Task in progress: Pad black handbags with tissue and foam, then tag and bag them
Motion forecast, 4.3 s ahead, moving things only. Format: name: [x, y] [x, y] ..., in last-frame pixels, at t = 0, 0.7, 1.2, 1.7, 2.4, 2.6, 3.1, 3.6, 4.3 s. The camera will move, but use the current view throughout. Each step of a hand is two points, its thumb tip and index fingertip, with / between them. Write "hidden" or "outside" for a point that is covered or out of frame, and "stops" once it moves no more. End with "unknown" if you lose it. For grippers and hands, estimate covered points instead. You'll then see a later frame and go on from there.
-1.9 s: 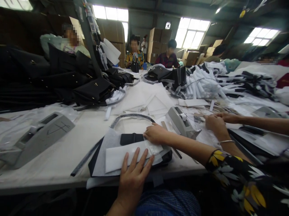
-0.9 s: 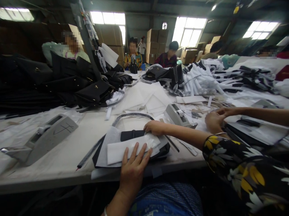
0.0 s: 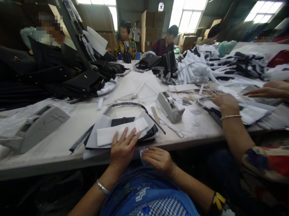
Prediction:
white tissue strip: [143, 154] [141, 138] [142, 135] [142, 153] [143, 135] [144, 135] [143, 130] stops
left hand: [136, 142]/[141, 133] [135, 142]/[141, 134] [136, 145]/[141, 139] [134, 145]/[142, 139] [133, 145]/[139, 140] [134, 144]/[139, 140] [135, 144]/[141, 137] stops
right hand: [147, 158]/[142, 158] [146, 140]/[140, 140] [147, 136]/[142, 137] [148, 159]/[142, 160] [140, 132]/[142, 131] [141, 132]/[143, 131] [150, 119]/[150, 117] [171, 102]/[172, 103] [186, 104]/[185, 108]

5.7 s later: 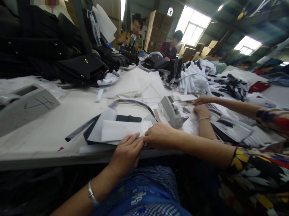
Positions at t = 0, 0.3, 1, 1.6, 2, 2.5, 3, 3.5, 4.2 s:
black handbag with white foam padding: [123, 131] [122, 130] [123, 132] [125, 131] [126, 132] [126, 131] [134, 126] [133, 126] [130, 120]
white tissue strip: [146, 129] [145, 126] [147, 138] [148, 132] [148, 134] [149, 135] [154, 123] [152, 126] [146, 114]
piece of clear tape: [145, 144] [145, 141] [147, 140] [146, 134] [146, 136] hidden hidden hidden hidden
left hand: [139, 148]/[146, 139] [138, 150]/[146, 139] [138, 148]/[147, 139] [137, 147]/[147, 140] [138, 147]/[147, 139] [138, 149]/[147, 140] [119, 144]/[132, 135] [113, 139]/[127, 132] [110, 139]/[118, 128]
right hand: [148, 145]/[149, 144] [147, 145]/[150, 142] [144, 134]/[146, 131] [143, 121]/[144, 118] [145, 133]/[142, 112] [148, 130]/[144, 124] [157, 138]/[149, 133] [148, 149]/[142, 143] [132, 142]/[134, 133]

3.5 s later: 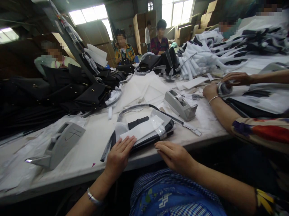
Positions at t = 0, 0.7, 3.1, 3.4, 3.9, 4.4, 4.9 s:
black handbag with white foam padding: [141, 132] [136, 127] [122, 123] stops
white tissue strip: [158, 127] [149, 117] [126, 109] [128, 109] stops
white tissue strip: hidden hidden [155, 114] [156, 119] [157, 116] [148, 145] [149, 139]
left hand: [127, 148]/[136, 139] [125, 149]/[126, 138] [120, 142]/[108, 134] stops
right hand: [160, 150]/[153, 146] [141, 147]/[142, 139] [154, 114]/[153, 116] [155, 121]/[154, 121] [158, 110]/[158, 114] [148, 167]/[145, 166] [145, 115]/[145, 107]

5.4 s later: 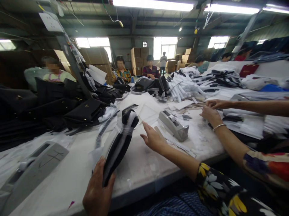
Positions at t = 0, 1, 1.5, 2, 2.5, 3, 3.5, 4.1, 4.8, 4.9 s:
black handbag with white foam padding: [119, 146] [139, 154] [144, 166] stops
white tissue strip: [126, 128] [157, 141] [167, 157] [167, 156] hidden hidden hidden [167, 157] [168, 154] [168, 154]
white tissue strip: [141, 165] [131, 149] [126, 141] [125, 139] [133, 175] [132, 170] [138, 171] [124, 140] [123, 159] [126, 167]
left hand: [112, 170]/[102, 160] [121, 187]/[129, 177] [135, 193]/[146, 183] [138, 193]/[148, 182] [137, 191]/[147, 182] [138, 191]/[147, 181] [136, 192]/[147, 182] [137, 192]/[147, 182] [136, 192]/[146, 181] [136, 190]/[146, 180]
right hand: [142, 137]/[141, 126] outside/[144, 206] [127, 138]/[127, 135] [122, 133]/[123, 132] [138, 163]/[131, 168] [134, 167]/[131, 163] [138, 164]/[131, 159] [131, 134]/[131, 134] [132, 157]/[131, 156] [136, 168]/[133, 166]

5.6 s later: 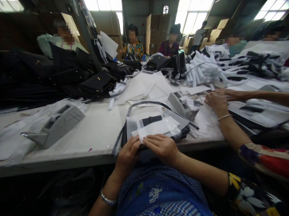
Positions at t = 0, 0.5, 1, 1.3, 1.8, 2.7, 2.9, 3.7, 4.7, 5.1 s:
white tissue strip: [142, 133] [143, 133] [139, 133] [139, 133] [139, 134] [148, 168] [149, 172] [144, 138] [142, 134] [143, 135]
right hand: [148, 145]/[142, 142] [147, 147]/[149, 147] [134, 123]/[138, 126] [135, 121]/[137, 124] [135, 124]/[137, 125] [151, 167]/[145, 166] [154, 175]/[146, 174] [147, 134]/[143, 136] [186, 102]/[186, 101] [182, 101]/[185, 105]

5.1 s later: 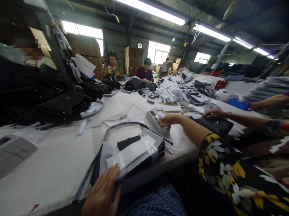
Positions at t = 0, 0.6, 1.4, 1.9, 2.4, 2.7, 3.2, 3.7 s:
black handbag with white foam padding: [130, 156] [129, 155] [128, 156] [127, 158] [124, 156] [124, 156] [124, 156] [127, 156]
white tissue strip: [151, 147] [151, 146] [149, 147] [148, 151] [144, 148] [146, 148] [147, 147] [151, 150]
piece of clear tape: hidden [172, 127] [159, 147] [117, 165] [118, 162] [117, 160] [113, 154] [115, 156]
right hand: [157, 119]/[160, 122] [173, 125]/[173, 130] [164, 145]/[160, 148] [119, 164]/[121, 160] [117, 162]/[115, 158] [113, 159]/[116, 148] [108, 152]/[115, 148] [112, 154]/[112, 151]

